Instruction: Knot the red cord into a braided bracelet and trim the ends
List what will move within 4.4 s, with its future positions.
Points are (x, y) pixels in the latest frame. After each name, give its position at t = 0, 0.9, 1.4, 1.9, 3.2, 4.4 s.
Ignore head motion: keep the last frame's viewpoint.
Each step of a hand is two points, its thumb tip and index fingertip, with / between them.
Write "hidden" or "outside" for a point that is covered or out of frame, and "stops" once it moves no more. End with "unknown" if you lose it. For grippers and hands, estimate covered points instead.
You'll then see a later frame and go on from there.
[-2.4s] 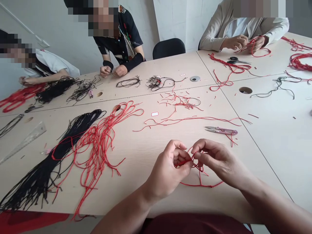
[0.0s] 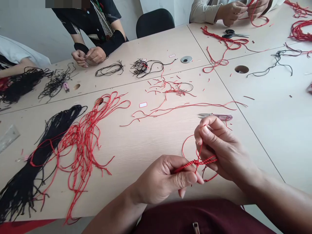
red braided cord bracelet: (195, 162) (190, 164) (190, 166) (192, 169) (184, 157) (185, 158)
left hand: (205, 176)/(208, 190) (200, 173)/(193, 177) (202, 175)/(192, 178) (202, 177)/(198, 180) (182, 159)/(188, 160) (184, 153)/(179, 162)
right hand: (201, 124)/(203, 131) (190, 151)/(194, 155) (191, 148)/(197, 157) (184, 155)/(198, 158) (178, 156)/(188, 165) (177, 158)/(184, 168)

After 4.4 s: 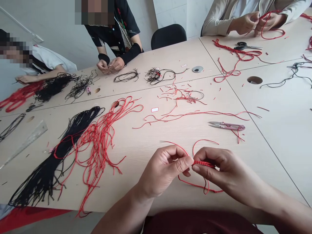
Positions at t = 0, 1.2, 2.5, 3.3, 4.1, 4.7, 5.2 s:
red braided cord bracelet: (196, 163) (196, 163) (192, 154) (195, 161) (196, 162) (187, 157) (185, 160)
left hand: (197, 157)/(190, 166) (197, 156)/(190, 164) (193, 152)/(190, 157) (197, 157)/(190, 159) (197, 159)/(190, 160) (191, 145)/(186, 150) (190, 147)/(187, 151)
right hand: (188, 163)/(194, 174) (201, 151)/(204, 160) (208, 149)/(196, 152) (198, 150)/(197, 156) (196, 154)/(195, 155) (193, 162)/(186, 154) (194, 156)/(190, 163)

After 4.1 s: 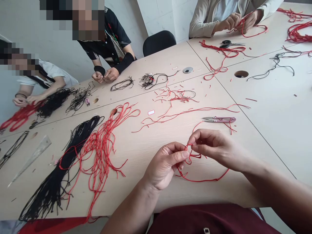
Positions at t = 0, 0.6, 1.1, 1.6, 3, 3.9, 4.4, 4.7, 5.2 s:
red braided cord bracelet: (191, 155) (182, 152) (181, 155) (182, 153) (176, 163) (178, 155) (193, 160) (195, 162) (187, 152)
left hand: (191, 152)/(185, 155) (184, 140)/(181, 146) (184, 142)/(182, 147) (182, 141)/(181, 148) (164, 132)/(164, 138) (177, 145)/(168, 139) (196, 161)/(181, 149) (194, 164)/(178, 155) (191, 152)/(178, 150)
right hand: (190, 148)/(190, 149) (189, 157)/(181, 150) (189, 151)/(185, 157) (190, 158)/(189, 164) (204, 188)/(198, 203) (204, 167)/(194, 185) (204, 146)/(186, 140) (194, 147)/(190, 147) (193, 154)/(196, 163)

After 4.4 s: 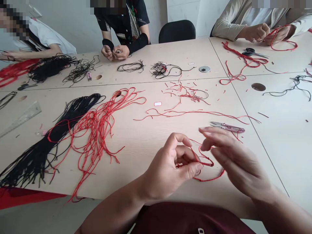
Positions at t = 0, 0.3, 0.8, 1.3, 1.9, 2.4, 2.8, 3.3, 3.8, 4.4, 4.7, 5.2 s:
red braided cord bracelet: (201, 162) (201, 164) (195, 153) (190, 152) (188, 148) (191, 150) (192, 150) (193, 150) (195, 154) (196, 155) (196, 156) (195, 157)
left hand: (203, 165)/(189, 149) (200, 167)/(185, 155) (199, 154)/(185, 148) (191, 145)/(178, 139) (190, 144)/(175, 138) (192, 149)/(180, 143) (187, 150)/(189, 150) (189, 150)/(187, 148) (193, 155)/(186, 147) (196, 156)/(183, 145) (197, 158)/(185, 146) (199, 158)/(185, 146)
right hand: (215, 151)/(202, 141) (201, 149)/(197, 148) (201, 156)/(201, 165) (195, 159)/(195, 160) (193, 154)/(190, 157) (200, 146)/(198, 152) (207, 139)/(199, 147) (197, 144)/(191, 147) (197, 144)/(194, 147) (196, 150)/(194, 155) (195, 151)/(194, 153) (196, 151)/(188, 153)

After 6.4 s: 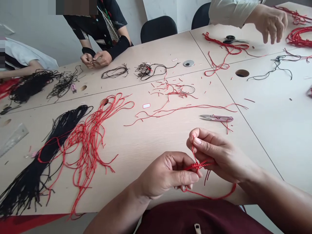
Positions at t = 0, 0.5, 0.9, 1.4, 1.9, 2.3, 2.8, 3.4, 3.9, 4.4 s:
red braided cord bracelet: (195, 166) (193, 165) (193, 164) (197, 166) (182, 153) (179, 156) (175, 148) (181, 149) (181, 154) (194, 171)
left hand: (204, 180)/(199, 178) (205, 179)/(198, 178) (204, 170)/(199, 176) (201, 164)/(202, 167) (180, 145)/(178, 151) (180, 146)/(176, 155) (174, 138)/(171, 146) (184, 149)/(170, 146) (193, 159)/(175, 153) (196, 175)/(188, 162)
right hand: (191, 137)/(194, 146) (191, 155)/(189, 158) (192, 150)/(200, 152) (189, 149)/(199, 153) (178, 157)/(190, 166) (179, 164)/(188, 171) (188, 149)/(183, 153) (195, 142)/(189, 147) (193, 148)/(180, 157) (190, 144)/(183, 148)

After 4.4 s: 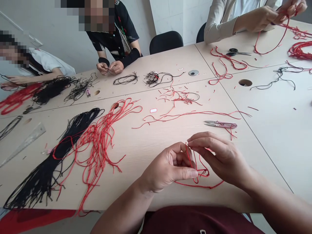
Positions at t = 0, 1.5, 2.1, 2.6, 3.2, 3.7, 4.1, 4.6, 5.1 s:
red braided cord bracelet: (199, 172) (194, 157) (193, 155) (194, 148) (199, 119) (189, 122) (182, 130) (180, 137) (178, 134)
left hand: (201, 175)/(193, 163) (195, 157)/(188, 154) (193, 152)/(189, 151) (191, 140)/(189, 141) (202, 113)/(193, 114) (189, 107)/(182, 109) (174, 109)/(176, 110) (170, 113)/(174, 111) (167, 111)/(166, 107)
right hand: (195, 146)/(189, 149) (191, 155)/(192, 155) (188, 148)/(194, 153) (193, 157)/(192, 141) (202, 123)/(203, 131) (216, 131)/(212, 142) (218, 151)/(197, 163) (218, 159)/(194, 166) (214, 164)/(194, 163)

